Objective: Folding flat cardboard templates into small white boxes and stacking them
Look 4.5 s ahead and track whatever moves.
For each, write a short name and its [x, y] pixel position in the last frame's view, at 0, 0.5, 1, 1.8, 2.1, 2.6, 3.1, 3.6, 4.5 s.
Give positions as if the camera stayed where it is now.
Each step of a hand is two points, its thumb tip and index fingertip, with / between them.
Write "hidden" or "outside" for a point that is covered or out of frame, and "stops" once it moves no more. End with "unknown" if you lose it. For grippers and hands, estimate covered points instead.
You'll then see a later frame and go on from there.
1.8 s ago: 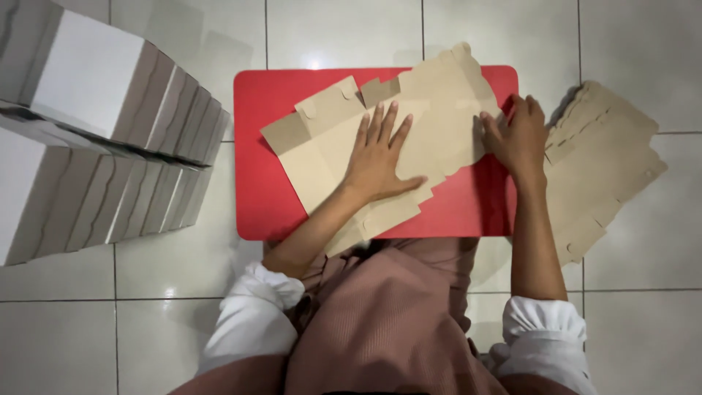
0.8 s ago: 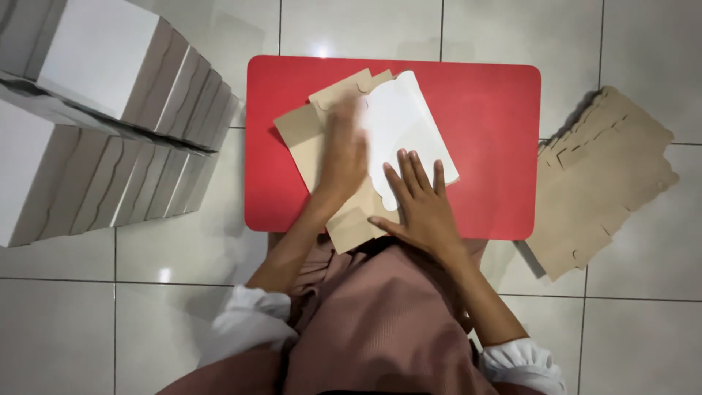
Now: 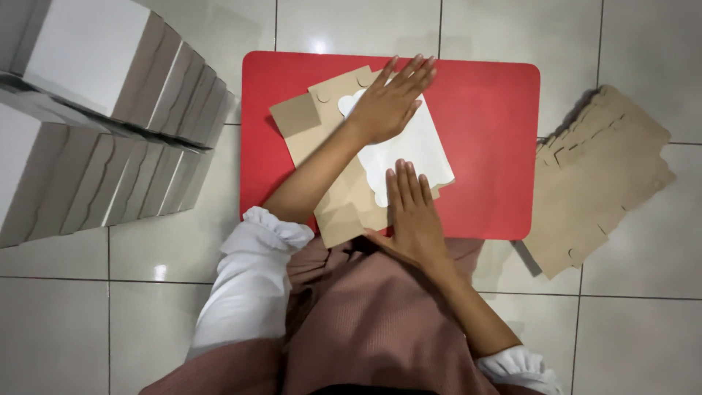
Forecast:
brown and white cardboard box template: [364, 151] [363, 153] [368, 153] [359, 156] [343, 153] [337, 140] [330, 138] [337, 126] [335, 134]
left hand: [420, 99]/[432, 68] [418, 99]/[430, 69] [383, 125]/[403, 101] [388, 180]/[358, 140] [369, 140]/[338, 126] [447, 151]/[428, 101] [432, 159]/[435, 122] [443, 127]/[439, 85] [395, 90]/[430, 52]
right hand: [361, 229]/[393, 168] [381, 201]/[428, 152] [377, 194]/[418, 159] [391, 166]/[427, 136] [381, 178]/[412, 144] [459, 156]/[447, 144] [431, 191]/[444, 154] [412, 199]/[435, 158] [406, 141]/[432, 105]

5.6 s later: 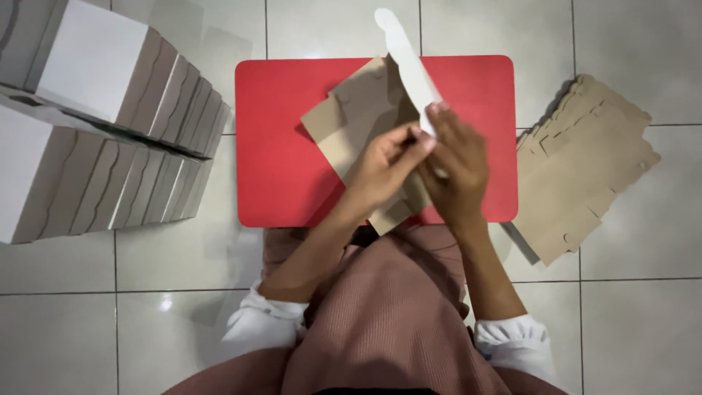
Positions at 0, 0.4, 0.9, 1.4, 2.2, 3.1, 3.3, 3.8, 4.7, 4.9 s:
brown and white cardboard box template: [384, 126] [372, 127] [361, 129] [362, 135] [340, 137] [359, 130] [412, 132] [404, 149] stops
left hand: [430, 148]/[436, 136] [414, 167]/[405, 136] [408, 164]/[401, 152] [406, 153]/[402, 149] [404, 158]/[403, 151] [390, 163]/[393, 161] [364, 170]/[365, 170] [315, 179]/[329, 115] [400, 208]/[399, 167] [398, 209]/[400, 160]
right hand: [416, 141]/[417, 130] [416, 165]/[436, 127] [439, 152]/[431, 150] [433, 155]/[435, 155] [412, 169]/[413, 161] [486, 130]/[503, 110] [503, 117]/[510, 81] [435, 172]/[445, 165] [414, 186]/[416, 186] [416, 183]/[417, 183]

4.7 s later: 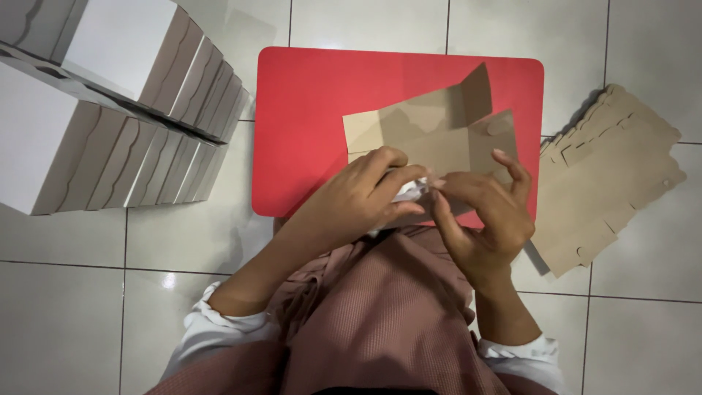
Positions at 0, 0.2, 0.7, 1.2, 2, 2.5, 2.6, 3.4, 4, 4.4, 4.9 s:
brown and white cardboard box template: [428, 154] [425, 151] [415, 144] [407, 146] [375, 125] [376, 128] [379, 126] [364, 152] [408, 120] [407, 120] [396, 116]
left hand: [418, 209]/[422, 168] [417, 210]/[424, 161] [414, 210]/[434, 169] [413, 223]/[452, 214] [405, 188]/[413, 156] [390, 189]/[410, 163] [392, 185]/[413, 158] [407, 188]/[412, 188] [414, 152]/[432, 133] [412, 167]/[440, 143] [415, 157]/[426, 129]
right hand: [434, 188]/[437, 188] [437, 185]/[438, 184] [435, 183]/[443, 184] [436, 199]/[459, 138] [423, 187]/[431, 179] [479, 118]/[483, 126] [476, 122]/[480, 126] [420, 184]/[428, 173] [452, 166]/[461, 170] [447, 157]/[448, 159] [434, 152]/[435, 148]

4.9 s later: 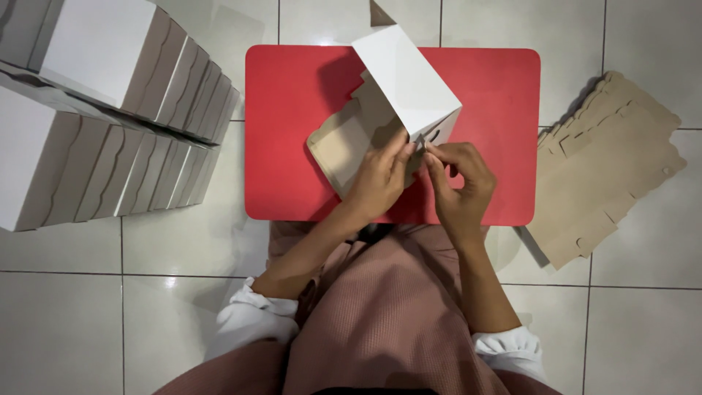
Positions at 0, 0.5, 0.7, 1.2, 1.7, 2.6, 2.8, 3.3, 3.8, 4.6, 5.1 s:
brown and white cardboard box template: [386, 112] [390, 109] [392, 105] [382, 106] [376, 103] [375, 102] [370, 96] [411, 144] [414, 140] [407, 159] [409, 166]
left hand: [406, 153]/[417, 123] [420, 183]/[417, 129] [418, 169]/[422, 149] [409, 151]/[405, 146] [400, 153]/[399, 151] [405, 153]/[398, 149] [411, 149]/[405, 145] [408, 182]/[413, 142] [412, 119]/[411, 124] [417, 160]/[407, 134] [417, 165]/[411, 142]
right hand: [426, 149]/[427, 145] [425, 155]/[445, 148] [437, 157]/[446, 153] [427, 156]/[431, 154] [429, 154]/[427, 148] [427, 155]/[432, 150] [493, 136]/[480, 105] [464, 151]/[478, 115] [483, 143]/[464, 143] [423, 162]/[436, 132] [439, 147]/[443, 143]

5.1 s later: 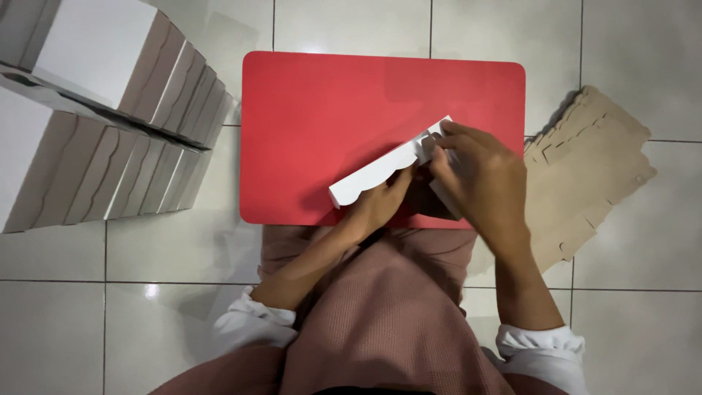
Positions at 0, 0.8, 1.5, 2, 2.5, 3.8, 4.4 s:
brown and white cardboard box template: [406, 170] [405, 165] [409, 160] [410, 160] [416, 150] [432, 149] [438, 181]
left hand: [413, 170]/[407, 147] [416, 170]/[409, 147] [431, 191]/[440, 201] [428, 176]/[438, 181] [439, 163]/[448, 173] [284, 136]/[295, 101] [402, 167]/[412, 160]
right hand: [436, 151]/[441, 148] [430, 155]/[432, 151] [429, 164]/[441, 130] [434, 179]/[453, 139] [461, 162]/[464, 169] [517, 134]/[516, 127] [463, 142]/[483, 135]

